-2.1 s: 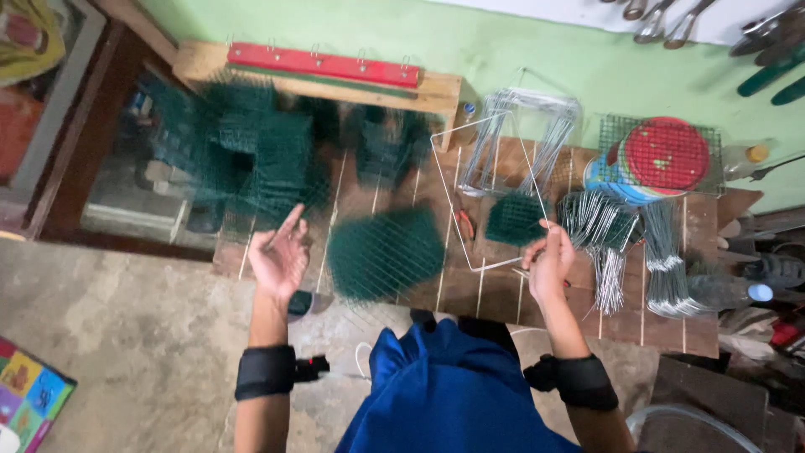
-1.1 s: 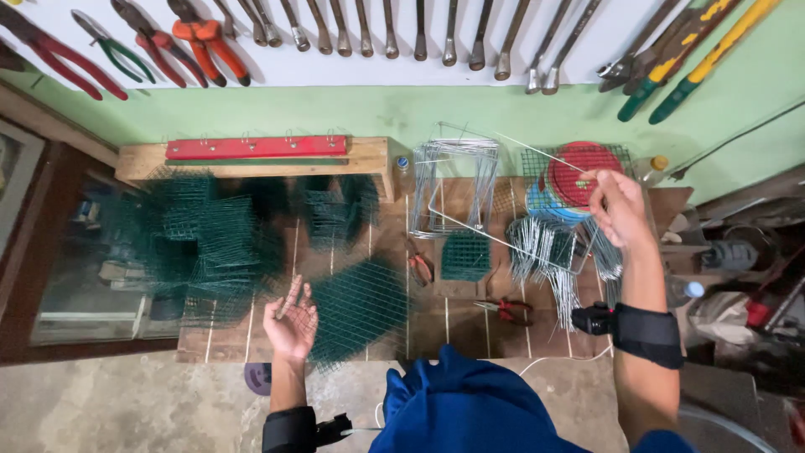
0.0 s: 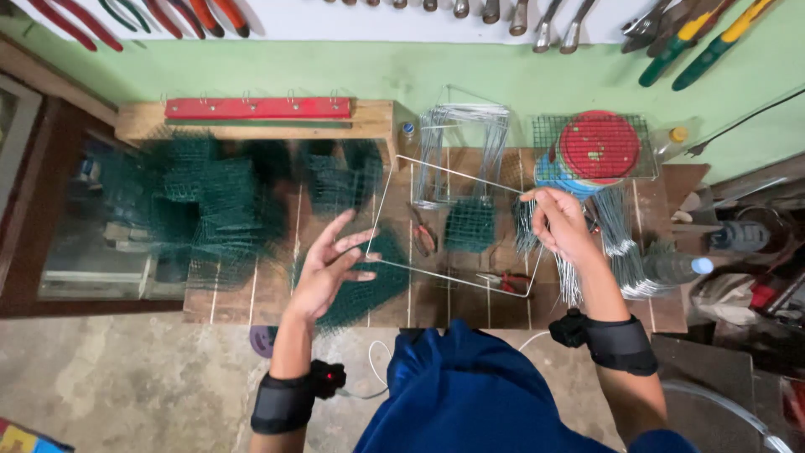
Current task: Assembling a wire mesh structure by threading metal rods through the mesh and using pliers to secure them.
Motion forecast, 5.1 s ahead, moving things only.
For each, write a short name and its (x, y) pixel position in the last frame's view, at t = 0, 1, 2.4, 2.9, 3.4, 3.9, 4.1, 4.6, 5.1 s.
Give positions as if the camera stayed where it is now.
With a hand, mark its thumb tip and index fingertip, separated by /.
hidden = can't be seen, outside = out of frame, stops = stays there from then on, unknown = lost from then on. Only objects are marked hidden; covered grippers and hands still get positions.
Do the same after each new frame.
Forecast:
green wire mesh panel with rectangular metal frame: (458, 226) (487, 148) (493, 193) (526, 176) (555, 160) (593, 141) (534, 187) (466, 213) (459, 184)
left hand: (356, 254)/(350, 212) (411, 224)/(387, 168) (420, 229)/(411, 199) (407, 244)/(403, 220) (392, 242)/(387, 218) (378, 246)/(372, 226) (373, 248)/(370, 229) (390, 238)/(406, 218) (377, 227)/(384, 200)
right hand: (542, 193)/(525, 201) (586, 169)/(572, 168) (586, 161)/(573, 154) (617, 137)/(605, 140) (643, 120)/(629, 124) (676, 125)/(664, 124) (620, 145)/(605, 146) (551, 174)/(537, 173) (554, 159)/(560, 140)

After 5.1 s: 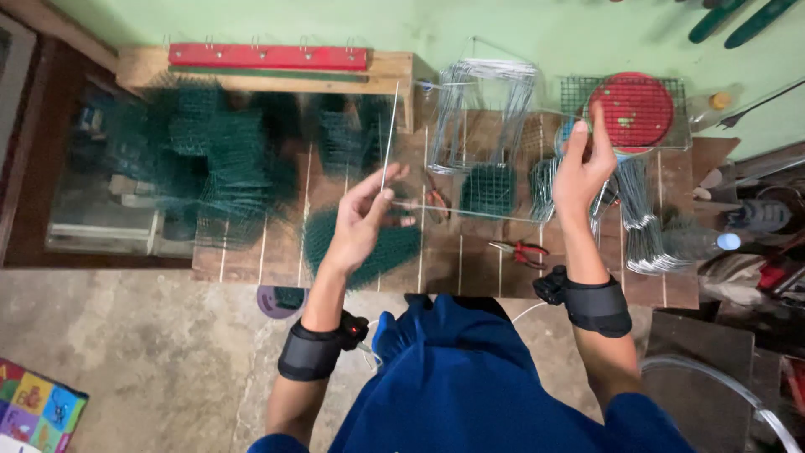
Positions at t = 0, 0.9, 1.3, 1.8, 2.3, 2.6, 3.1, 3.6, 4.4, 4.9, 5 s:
green wire mesh panel with rectangular metal frame: (478, 151) (427, 128) (417, 135) (411, 120) (406, 117) (408, 114) (431, 115) (443, 119) (463, 132) (451, 130) (458, 134)
left hand: (389, 193)/(398, 165) (350, 192)/(342, 148) (339, 191)/(325, 146) (346, 176)/(264, 153) (376, 176)/(336, 139) (379, 177)/(351, 138) (406, 178)/(399, 152) (452, 189)/(435, 152) (481, 203)/(477, 171) (476, 197)/(467, 167) (479, 202)/(472, 171)
right hand: (583, 128)/(591, 107) (525, 143)/(516, 133) (509, 153)/(501, 135) (500, 155)/(505, 128) (499, 154)/(504, 131) (504, 156)/(508, 131) (530, 165)/(543, 132) (541, 173)/(551, 141) (560, 178)/(567, 156) (528, 215)/(540, 176) (512, 216)/(523, 185)

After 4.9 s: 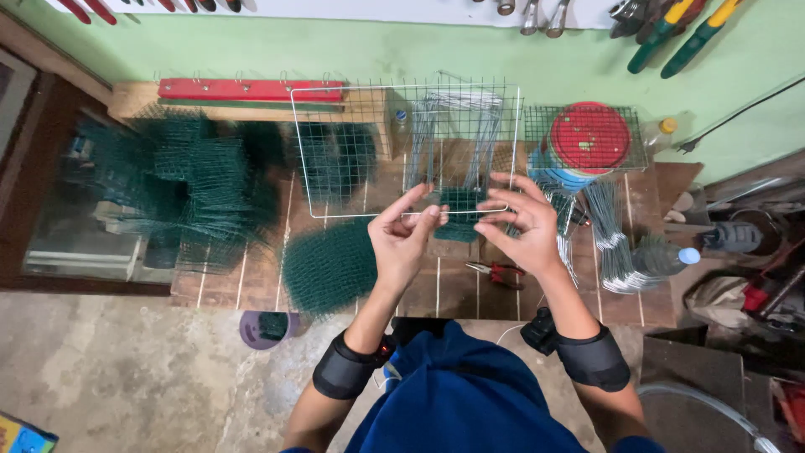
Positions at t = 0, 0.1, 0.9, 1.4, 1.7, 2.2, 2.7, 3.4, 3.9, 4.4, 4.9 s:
green wire mesh panel with rectangular metal frame: (406, 150) (412, 152) (406, 144) (410, 140) (412, 143) (405, 142) (402, 134) (412, 138) (420, 149) (421, 158) (407, 138)
left hand: (433, 211)/(424, 183) (435, 215)/(428, 186) (443, 205)/(435, 180) (444, 200)/(437, 177) (446, 205)/(438, 179) (441, 205)/(431, 177) (433, 200)/(421, 170) (442, 204)/(433, 175) (450, 207)/(445, 183) (447, 207)/(439, 184) (441, 202)/(426, 173)
right hand: (483, 226)/(491, 190) (468, 228)/(476, 198) (474, 211)/(501, 176) (472, 208)/(485, 183) (477, 205)/(485, 193) (476, 206)/(480, 193) (468, 207)/(475, 201) (475, 203)/(485, 202) (480, 205)/(496, 205) (479, 202)/(494, 201) (468, 209)/(474, 196)

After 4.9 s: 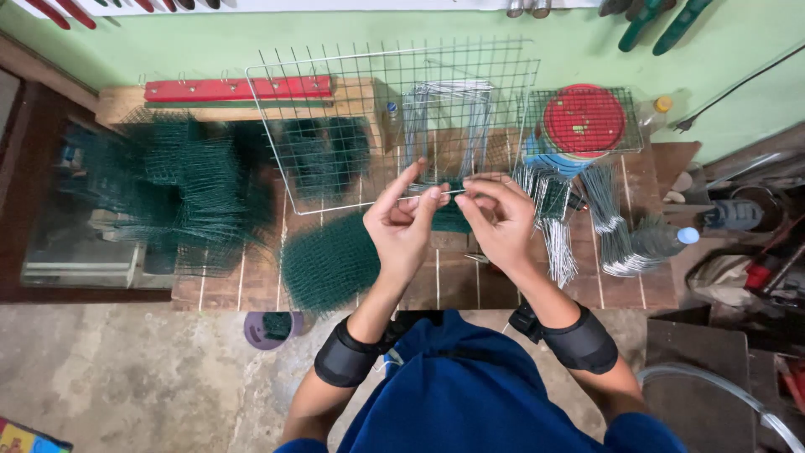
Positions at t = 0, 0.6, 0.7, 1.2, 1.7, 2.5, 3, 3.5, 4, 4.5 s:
green wire mesh panel with rectangular metal frame: (396, 127) (405, 123) (407, 123) (416, 123) (418, 125) (408, 118) (409, 127) (413, 126) (392, 99) (341, 92)
left hand: (433, 193)/(418, 163) (441, 189)/(425, 160) (441, 189)/(425, 160) (444, 188)/(426, 160) (444, 189)/(428, 161) (443, 187)/(425, 158) (445, 193)/(430, 163) (444, 190)/(429, 161) (410, 175)/(403, 145) (364, 170)/(353, 136)
right hand: (462, 199)/(468, 185) (465, 199)/(467, 197) (465, 197)/(468, 197) (470, 193)/(470, 191) (469, 196)/(473, 195) (478, 203)/(520, 179) (470, 202)/(507, 174) (470, 199)/(503, 182) (444, 183)/(470, 155) (425, 172)/(435, 148)

